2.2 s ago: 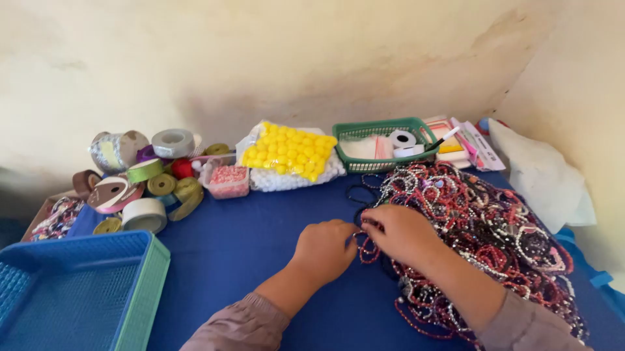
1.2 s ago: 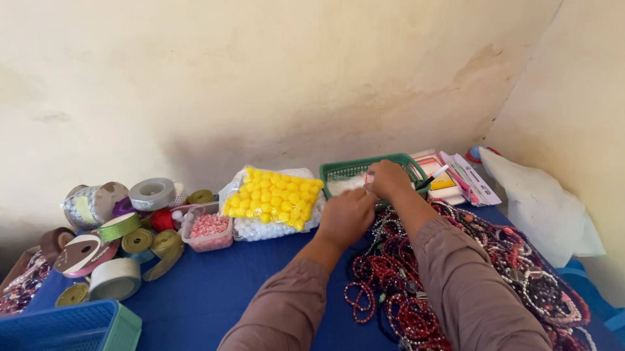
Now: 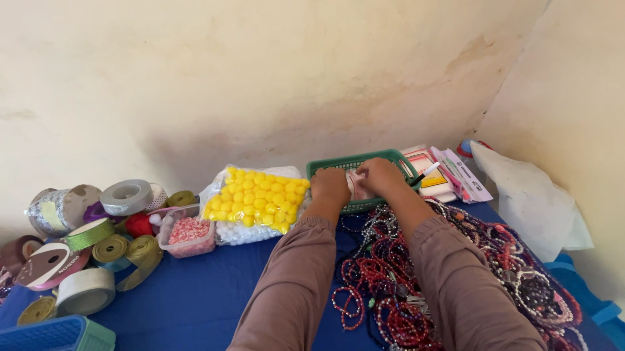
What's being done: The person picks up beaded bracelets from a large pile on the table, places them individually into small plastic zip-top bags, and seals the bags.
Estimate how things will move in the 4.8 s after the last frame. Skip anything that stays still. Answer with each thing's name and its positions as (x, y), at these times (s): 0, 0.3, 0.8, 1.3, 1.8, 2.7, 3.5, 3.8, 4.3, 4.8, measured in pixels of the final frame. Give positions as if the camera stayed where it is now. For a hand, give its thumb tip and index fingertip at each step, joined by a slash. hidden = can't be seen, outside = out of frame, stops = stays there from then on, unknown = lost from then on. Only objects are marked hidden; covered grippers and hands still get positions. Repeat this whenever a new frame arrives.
small stack of clear zip bags: hidden hidden hidden (357, 189) (330, 231) (294, 264) (276, 275) stops
clear zip-top bag: hidden hidden hidden hidden hidden hidden (286, 287) outside outside outside
left hand: (342, 185)/(339, 179) (343, 185)/(344, 176) (348, 182)/(346, 180) (349, 187)/(349, 183) (329, 218)/(321, 215) (286, 264)/(280, 252) (269, 288)/(269, 279) outside outside outside/(269, 346)
right hand: (359, 181)/(359, 174) (357, 181)/(358, 178) (360, 177)/(357, 172) (364, 184)/(362, 180) (344, 217)/(334, 209) (304, 254)/(306, 242) (298, 279)/(303, 276) outside outside outside

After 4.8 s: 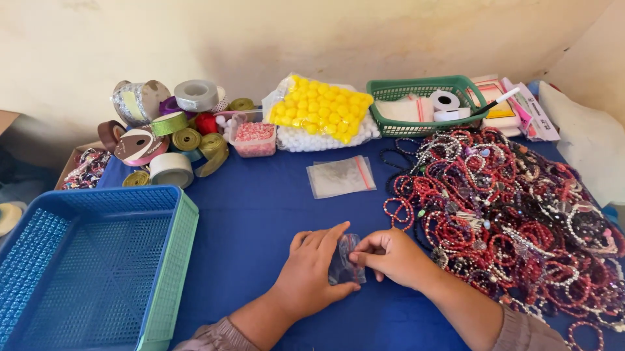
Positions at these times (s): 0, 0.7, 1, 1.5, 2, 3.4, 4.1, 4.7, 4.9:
clear zip-top bag: (345, 261) (344, 260) (345, 262) (345, 263) (340, 265) (339, 273) stops
small red and white beaded bracelet: (397, 210) (397, 210) (397, 210) (397, 210) (397, 210) (424, 193) (418, 196) stops
large red beaded bracelet: hidden hidden hidden hidden hidden (434, 189) (421, 210) (427, 199) (424, 197)
left hand: (355, 291)/(345, 226) (354, 290)/(344, 231) (356, 293)/(346, 232) (357, 288)/(349, 238) (369, 296)/(357, 222) (420, 211)/(422, 196) (409, 208)/(413, 207) (418, 196)/(420, 184) (421, 204)/(420, 191)
right hand: (354, 257)/(354, 260) (362, 253)/(365, 242) (362, 255)/(357, 254) (358, 263)/(358, 256) (386, 237)/(387, 225) (443, 206)/(446, 198) (437, 210)/(439, 199) (431, 204)/(435, 201) (436, 197)/(435, 196)

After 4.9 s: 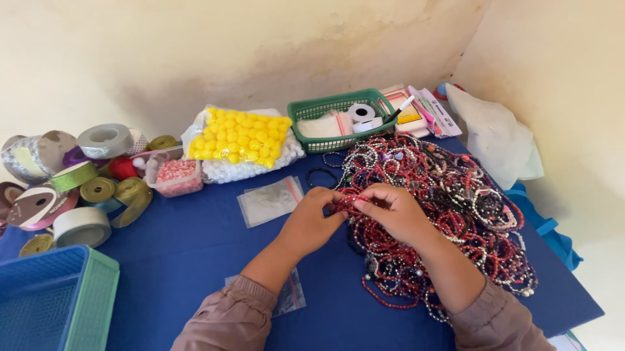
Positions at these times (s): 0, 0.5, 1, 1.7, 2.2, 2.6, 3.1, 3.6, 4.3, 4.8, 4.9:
small red and white beaded bracelet: (346, 204) (317, 227) (262, 267) (262, 271) (263, 272) (270, 261) (262, 266) (263, 268) (257, 268) (263, 268) (269, 267)
large red beaded bracelet: (348, 207) (318, 234) (257, 290) (258, 271) (256, 281) (264, 279) (262, 275) (278, 268) (312, 241) (302, 227) (302, 227)
left hand: (345, 214)/(344, 201) (312, 224)/(316, 225) (251, 253)/(259, 258) (264, 261)/(273, 263) (267, 263)/(275, 262) (255, 254)/(267, 261) (263, 264)/(261, 249) (265, 261)/(262, 249) (258, 261)/(255, 246) (264, 267)/(265, 249) (263, 266)/(263, 248)
right hand: (358, 205)/(359, 204) (335, 212)/(327, 208) (283, 260)/(280, 254) (292, 249)/(286, 234) (286, 265)/(280, 241) (292, 253)/(287, 241) (294, 252)/(286, 247) (304, 244)/(295, 241) (330, 213)/(322, 205) (283, 263)/(277, 252) (288, 260)/(284, 255)

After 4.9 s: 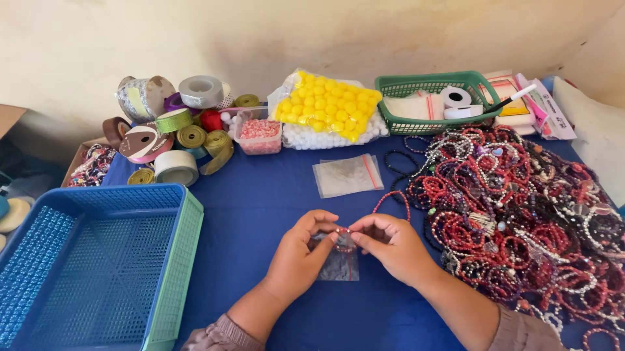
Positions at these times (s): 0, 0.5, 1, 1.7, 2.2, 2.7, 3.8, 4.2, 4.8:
clear zip-top bag: (337, 263) (338, 255) (337, 249) (339, 249) (342, 249) (341, 245) (351, 260) (352, 264) (350, 267)
small red and white beaded bracelet: (343, 240) (367, 229) (367, 233) (354, 242) (346, 245) (346, 252) (358, 276) stops
left hand: (335, 238)/(336, 221) (354, 286)/(350, 222) (356, 276)/(341, 216) (357, 277)/(344, 214) (358, 273)/(347, 213) (360, 264)/(344, 207) (347, 233)/(346, 228) (349, 235)/(350, 234) (351, 236)/(350, 239)
right hand: (356, 237)/(351, 231) (376, 222)/(372, 217) (384, 222)/(377, 220) (366, 235)/(366, 235) (357, 239)/(360, 237) (363, 240)/(354, 240) (367, 227)/(370, 200) (364, 231)/(367, 206) (363, 236)/(369, 204)

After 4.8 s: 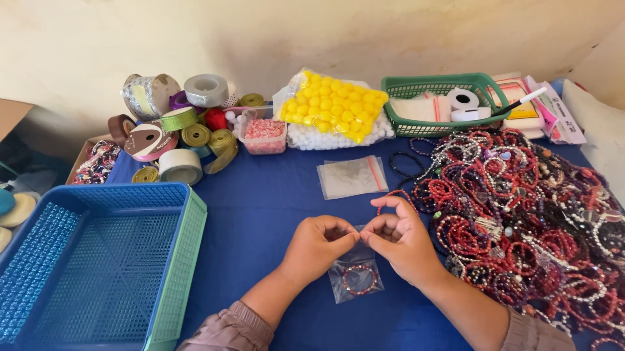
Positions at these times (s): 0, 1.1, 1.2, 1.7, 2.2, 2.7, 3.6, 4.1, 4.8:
clear zip-top bag: (354, 267) (355, 254) (355, 253) (353, 251) (348, 245) (300, 211) (271, 182) (275, 187) (275, 187)
small red and white beaded bracelet: (359, 280) (359, 274) (360, 273) (357, 270) (349, 264) (305, 232) (285, 213) (274, 202) (274, 202)
left hand: (355, 236)/(354, 239) (338, 227)/(336, 231) (336, 226)/(335, 230) (331, 224)/(330, 227) (325, 219)/(326, 219) (278, 188)/(276, 176) (285, 187)/(281, 171) (351, 205)/(348, 187) (358, 197)/(354, 189)
right hand: (367, 236)/(373, 204) (377, 226)/(390, 202) (378, 226)/(391, 202) (378, 224)/(390, 201) (375, 225)/(371, 225) (322, 216)/(321, 206) (301, 190)/(303, 180) (376, 182)/(381, 175) (376, 181)/(382, 179)

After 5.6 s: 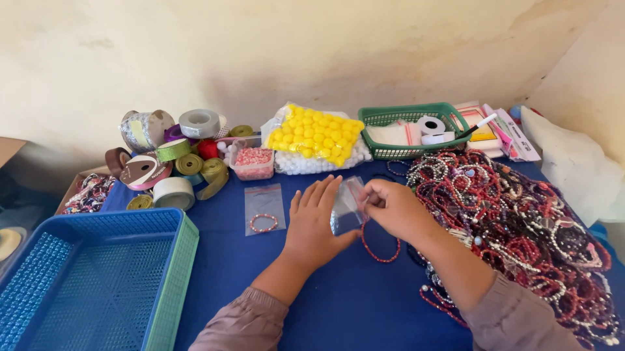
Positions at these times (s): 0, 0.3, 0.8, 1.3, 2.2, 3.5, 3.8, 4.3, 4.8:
clear zip-top bag: (348, 207) (347, 228) (343, 252) (338, 252) (329, 241) (339, 258) (341, 260) (339, 250) (328, 250)
large red beaded bracelet: (381, 240) (381, 240) (381, 240) (381, 240) (381, 240) (381, 240) (381, 240) (381, 240) (388, 223)
left hand: (356, 235)/(336, 178) (356, 257)/(334, 201) (353, 284)/(331, 221) (351, 279)/(337, 223) (342, 255)/(336, 255) (351, 277)/(337, 227) (349, 277)/(346, 233) (353, 271)/(337, 222) (345, 270)/(325, 221)
right hand: (364, 207)/(363, 202) (357, 230)/(359, 226) (353, 245)/(355, 238) (351, 252)/(355, 246) (351, 252)/(345, 244) (353, 258)/(339, 253) (341, 260)/(341, 250) (382, 219)/(384, 208) (385, 212)/(392, 211)

